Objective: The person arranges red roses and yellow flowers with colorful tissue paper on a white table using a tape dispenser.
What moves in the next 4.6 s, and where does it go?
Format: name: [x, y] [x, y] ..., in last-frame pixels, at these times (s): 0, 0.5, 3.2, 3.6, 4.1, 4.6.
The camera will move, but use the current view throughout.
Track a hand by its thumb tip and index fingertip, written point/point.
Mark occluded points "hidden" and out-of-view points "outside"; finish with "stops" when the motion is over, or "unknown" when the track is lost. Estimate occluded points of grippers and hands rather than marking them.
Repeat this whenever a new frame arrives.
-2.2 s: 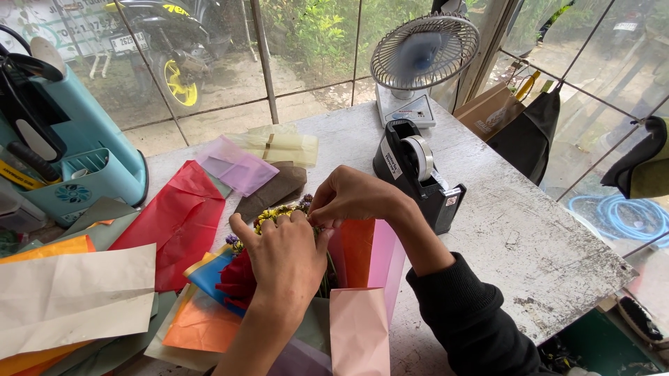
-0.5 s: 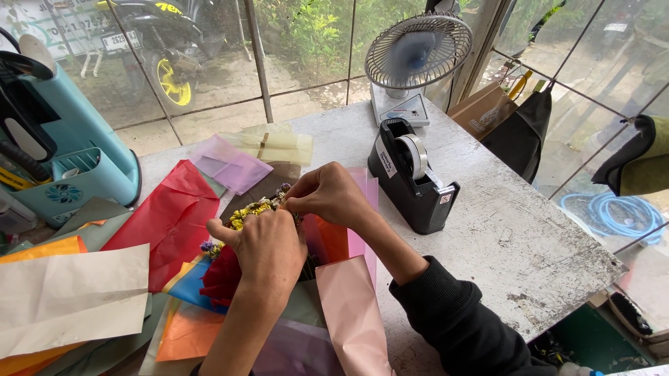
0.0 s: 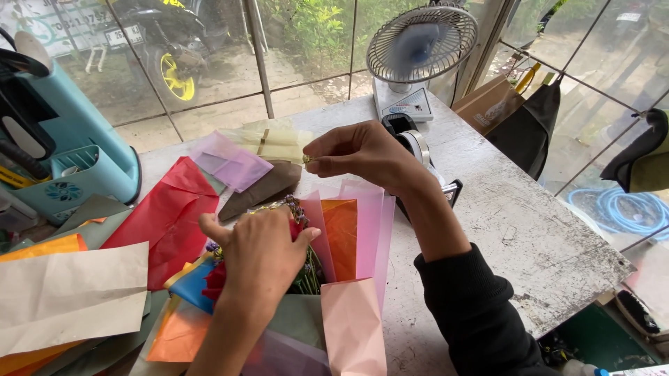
wrapped bouquet of red roses and yellow flowers: [295, 295] [298, 310] stops
small yellow flower bud: [306, 159] [314, 174] [465, 318] [465, 320] [463, 319] [458, 334]
left hand: [312, 231]/[288, 231] [283, 196]/[263, 208] unknown
right hand: [309, 169]/[305, 153] [323, 181]/[306, 176] [467, 328]/[461, 310] [470, 331]/[462, 307] [472, 325]/[460, 318] [466, 339]/[461, 330]

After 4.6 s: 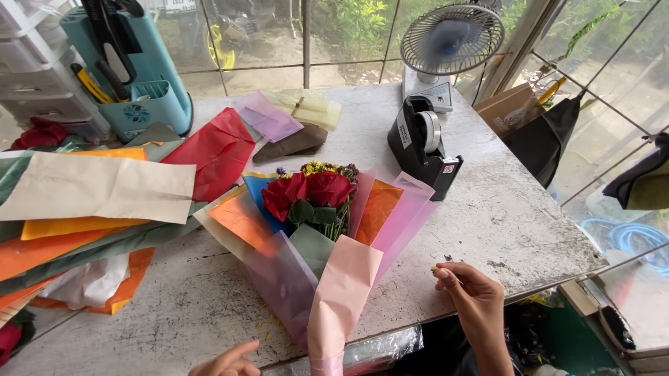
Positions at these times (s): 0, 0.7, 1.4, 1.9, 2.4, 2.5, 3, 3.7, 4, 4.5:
left hand: [238, 367]/[253, 337] [230, 315]/[252, 301] [230, 315]/[253, 301] [229, 310]/[248, 300] [235, 306]/[249, 296] [238, 297]/[245, 284] [361, 211]/[359, 167] [347, 198]/[344, 174] stops
right hand: [441, 274]/[439, 269] [437, 279]/[439, 268] [443, 280]/[446, 268] [547, 274]/[553, 255] [467, 291]/[463, 284] [471, 291]/[471, 285] [419, 212]/[413, 193] [362, 171]/[354, 165] [361, 173]/[352, 168] [353, 179]/[343, 175]

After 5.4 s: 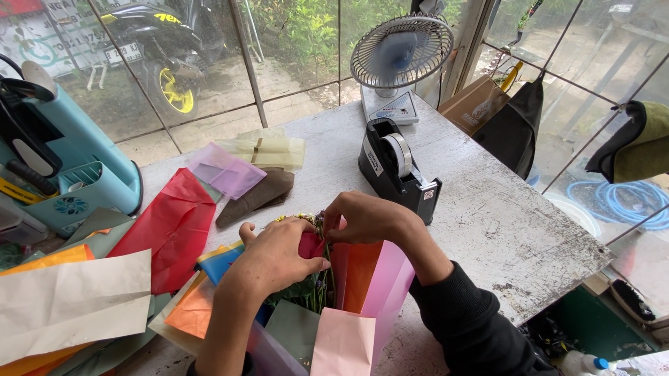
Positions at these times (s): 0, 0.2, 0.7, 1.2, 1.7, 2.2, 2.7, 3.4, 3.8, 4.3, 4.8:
right hand: [326, 241]/[317, 236] [326, 239]/[316, 234] [326, 239]/[317, 234] [327, 238]/[318, 234] [321, 241]/[319, 236] [333, 191]/[331, 193] [393, 136]/[389, 155] [347, 212]/[333, 211] [391, 151]/[385, 142] [338, 239]/[326, 237] [341, 237]/[330, 232]

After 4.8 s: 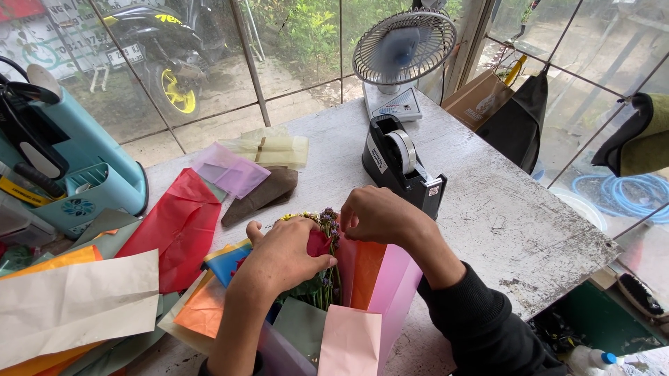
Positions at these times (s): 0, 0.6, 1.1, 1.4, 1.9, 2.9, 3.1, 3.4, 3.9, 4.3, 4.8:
right hand: [347, 235]/[335, 230] [336, 223]/[331, 224] [331, 225]/[331, 228] [332, 225]/[333, 228] [335, 211]/[342, 218] [343, 234]/[339, 227] [344, 241]/[339, 234] [342, 242]/[336, 233] [344, 232]/[339, 228] [343, 206]/[343, 207] [345, 234]/[339, 229]

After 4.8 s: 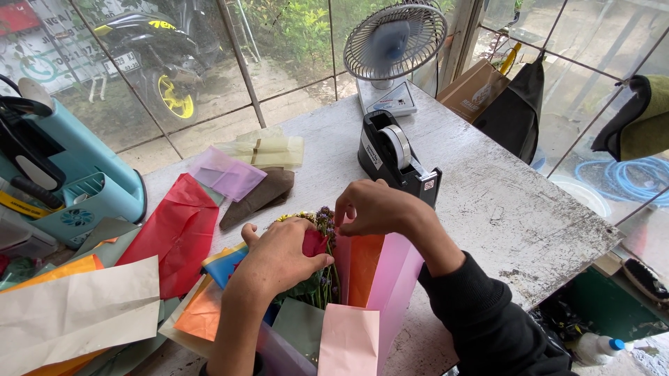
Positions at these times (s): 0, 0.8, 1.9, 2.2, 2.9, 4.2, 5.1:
left hand: [331, 257]/[317, 232] [332, 258]/[317, 231] [328, 256]/[314, 230] [328, 257]/[315, 230] [326, 239]/[313, 215] outside [96, 214]/[96, 223]
right hand: [340, 232]/[335, 227] [332, 236]/[333, 227] [360, 161]/[361, 170] [369, 168]/[363, 150] [367, 137]/[369, 133] [488, 135]/[483, 153] [474, 132]/[482, 153]

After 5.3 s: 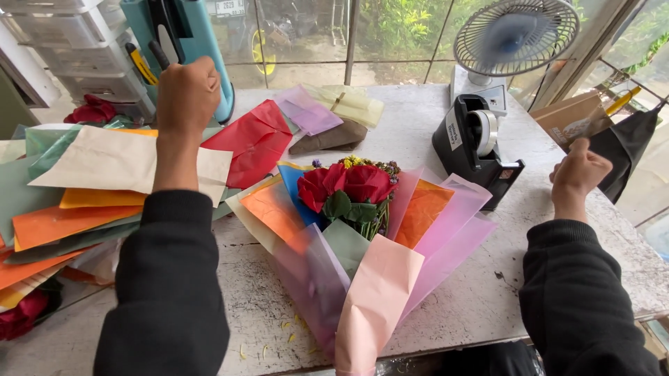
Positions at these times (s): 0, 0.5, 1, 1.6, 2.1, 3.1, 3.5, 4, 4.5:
left hand: [210, 73]/[203, 89] [327, 200]/[321, 171] [310, 222]/[305, 186] [305, 194]/[303, 194] [295, 179]/[295, 182] [310, 201]/[297, 182] [308, 196]/[293, 187] [299, 185]/[298, 182] [298, 186]/[298, 177]
right hand: [581, 141]/[578, 165] [466, 116]/[459, 149] [390, 157]/[402, 188] [367, 190]/[365, 182] [369, 174]/[367, 174] [370, 168]/[374, 170] [374, 161]/[381, 169] [372, 164]/[379, 172] [370, 188]/[370, 189]

